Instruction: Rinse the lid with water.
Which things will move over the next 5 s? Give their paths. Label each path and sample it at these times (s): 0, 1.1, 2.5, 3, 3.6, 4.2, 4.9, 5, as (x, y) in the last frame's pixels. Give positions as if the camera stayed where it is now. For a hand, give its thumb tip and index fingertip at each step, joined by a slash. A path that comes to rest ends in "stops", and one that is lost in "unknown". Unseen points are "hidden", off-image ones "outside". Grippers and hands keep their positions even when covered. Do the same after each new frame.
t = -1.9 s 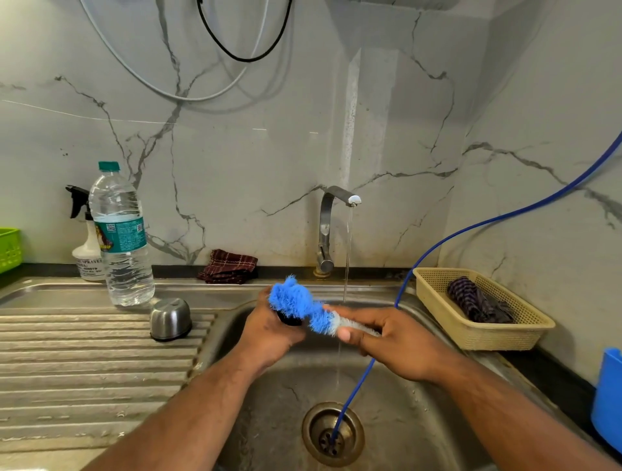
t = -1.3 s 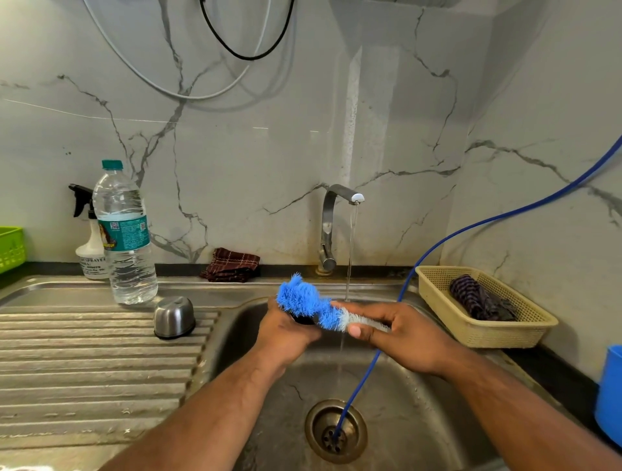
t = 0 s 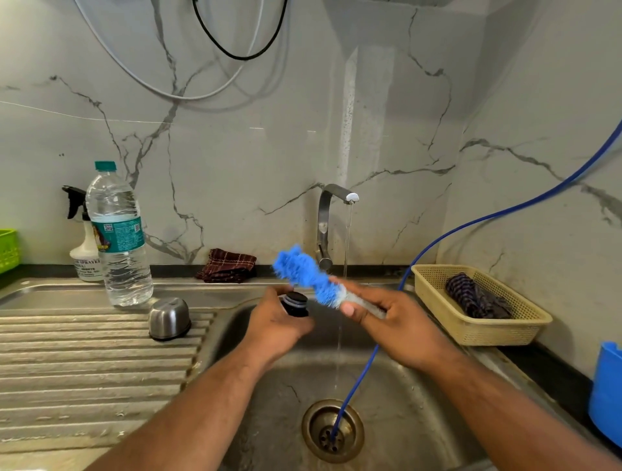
blue and white bottle brush: (328, 290) (325, 306) (333, 296) (329, 289) (325, 295) (327, 299) (337, 287) (335, 279)
black thermos lid: (295, 304) (302, 311) (279, 299) (285, 295) (281, 300) (284, 301) (307, 297) (301, 292)
left hand: (314, 324)/(300, 293) (318, 330)/(307, 289) (268, 268)/(291, 281) (275, 269)/(298, 283) (270, 286)/(291, 288) (270, 282)/(294, 290) (298, 278)/(317, 288) (291, 274)/(309, 280)
right hand: (344, 305)/(336, 277) (341, 318)/(330, 291) (348, 311)/(339, 278) (341, 313)/(333, 280) (338, 315)/(326, 288) (339, 315)/(325, 291) (343, 305)/(337, 279) (344, 305)/(335, 278)

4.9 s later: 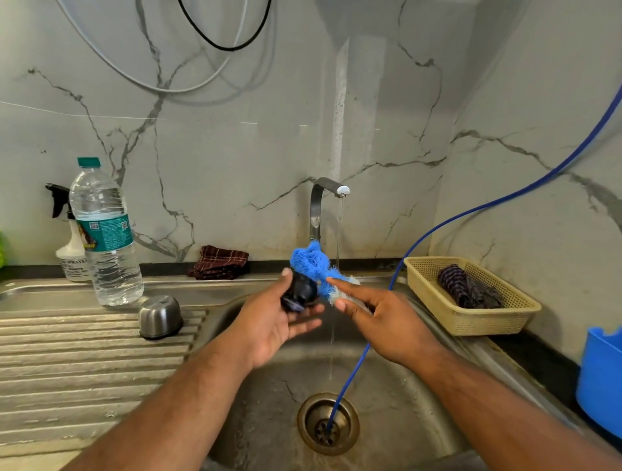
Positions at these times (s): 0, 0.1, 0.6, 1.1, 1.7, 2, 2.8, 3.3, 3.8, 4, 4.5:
blue and white bottle brush: (328, 281) (327, 273) (318, 276) (315, 283) (324, 280) stops
black thermos lid: (299, 291) (293, 287) (284, 277) (284, 288) (280, 284) (279, 284) (285, 285) stops
left hand: (290, 273)/(310, 283) (283, 269)/(301, 275) (276, 262)/(286, 258) (282, 278)/(288, 267) (270, 261)/(288, 266) (272, 262)/(283, 262) (271, 271)/(284, 273) (277, 277)/(285, 273) (276, 270)/(287, 273) (281, 266)/(286, 263) (285, 272)/(287, 266)
right hand: (336, 299)/(329, 273) (336, 298)/(327, 272) (326, 301)/(318, 264) (327, 306)/(315, 274) (330, 306)/(321, 275) (329, 307)/(317, 275) (331, 305)/(319, 275) (332, 307)/(318, 278) (333, 307)/(320, 277) stops

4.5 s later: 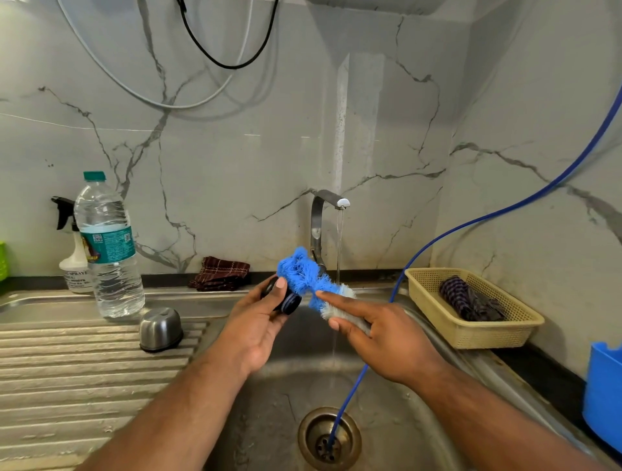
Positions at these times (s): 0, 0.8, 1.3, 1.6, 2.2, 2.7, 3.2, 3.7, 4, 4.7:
blue and white bottle brush: (322, 290) (323, 292) (320, 291) (318, 291) (330, 291) (318, 292) (326, 295) (328, 300) (342, 288) outside
black thermos lid: (287, 298) (280, 295) (279, 298) (284, 294) (290, 295) (276, 298) (273, 285) (281, 290) (294, 303) (351, 339)
left hand: (286, 284)/(287, 278) (279, 280)/(283, 276) (282, 282)/(285, 278) (276, 285)/(287, 283) (279, 285)/(293, 286) (269, 274)/(284, 275) (266, 271)/(269, 271) (267, 277)/(281, 282) (290, 286)/(292, 290) (372, 357)/(364, 322)
right hand: (333, 319)/(321, 286) (331, 320)/(320, 289) (329, 321)/(316, 287) (329, 319)/(316, 286) (335, 317)/(322, 286) (330, 322)/(313, 293) (337, 320)/(336, 271) (339, 321)/(335, 277) (350, 313)/(357, 262) outside

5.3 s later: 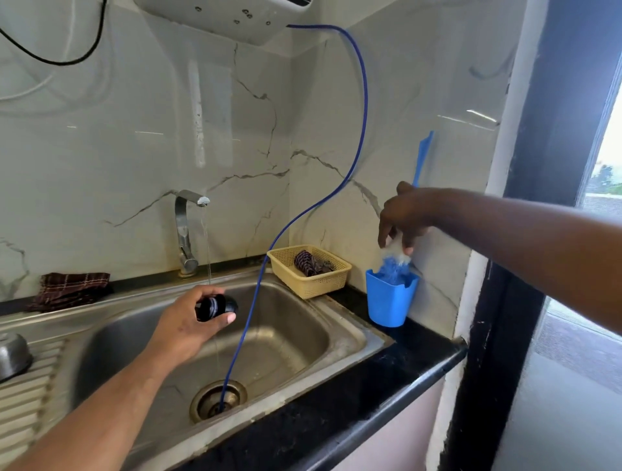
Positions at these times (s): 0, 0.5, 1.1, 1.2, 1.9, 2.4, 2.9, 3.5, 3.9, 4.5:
black thermos lid: (216, 308) (213, 308) (209, 305) (207, 304) (215, 288) (212, 296) (212, 298) (206, 301) (211, 292) (214, 281)
left hand: (234, 317)/(224, 293) (231, 317)/(221, 292) (229, 314)/(216, 290) (227, 312)/(213, 288) (201, 318)/(186, 291) (219, 302)/(218, 283) (219, 298)/(222, 276) (196, 285)/(208, 295) (222, 294)/(204, 277) (221, 290)/(207, 271)
right hand: (412, 253)/(383, 243) (412, 265)/(369, 247) (356, 259)/(319, 229) (307, 260)/(282, 230) (194, 305)/(202, 286) (219, 274)/(209, 309) (225, 287)/(210, 303) (216, 287)/(206, 303) (228, 283)/(216, 294) (219, 260)/(198, 284)

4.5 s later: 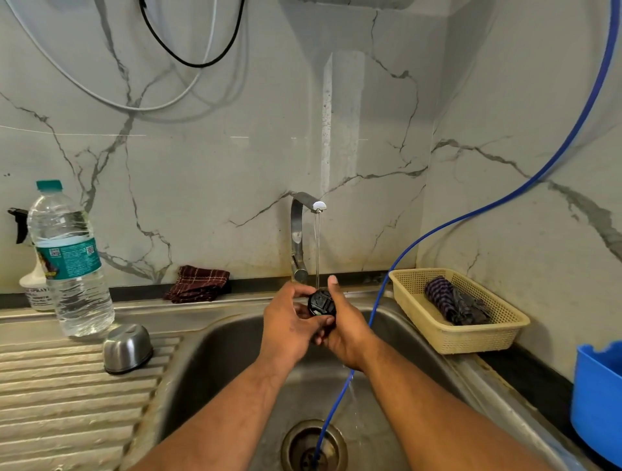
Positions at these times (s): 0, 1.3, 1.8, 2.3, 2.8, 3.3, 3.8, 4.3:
black thermos lid: (322, 305) (323, 312) (322, 310) (316, 310) (315, 310) (309, 314) (321, 308) (323, 318)
left hand: (329, 319)/(315, 292) (325, 305)/(321, 306) (306, 297)/(314, 302) (305, 302)/(308, 297) (299, 310)/(301, 306) (295, 328)/(303, 331) (295, 336)/(303, 332) (284, 303)/(289, 271)
right hand: (329, 279)/(304, 303) (337, 277)/(315, 314) (343, 286)/(319, 310) (310, 300)/(307, 307) (302, 303)/(312, 297) (304, 302)/(308, 296) (296, 318)/(311, 300) (330, 294)/(306, 320)

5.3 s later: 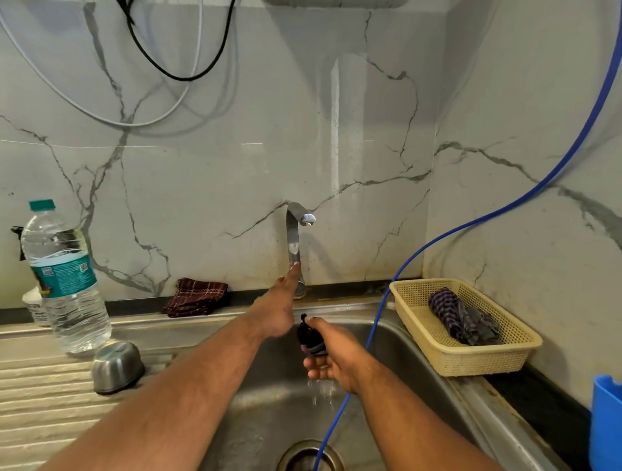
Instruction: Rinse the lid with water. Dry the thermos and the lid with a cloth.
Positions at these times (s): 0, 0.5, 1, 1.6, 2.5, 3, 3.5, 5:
black thermos lid: (311, 336) (294, 311) (292, 359) (99, 393) (79, 410) stops
purple checked cloth: (463, 318) (463, 318) (463, 318) (463, 318) (463, 318) (463, 318) (465, 319) (314, 350)
left hand: (281, 318)/(296, 260) (259, 341)/(260, 295) (177, 369)/(196, 324) (57, 354)/(90, 323) (107, 341)/(109, 307) (264, 425)/(273, 348) (339, 385)/(343, 344) (294, 313)/(304, 307)
right hand: (307, 320)/(302, 336) (279, 320)/(296, 301) (275, 372)/(292, 359) (78, 402)/(101, 357) (133, 388)/(144, 354) (352, 422)/(350, 397) (443, 292)/(445, 286) (303, 274)/(335, 318)

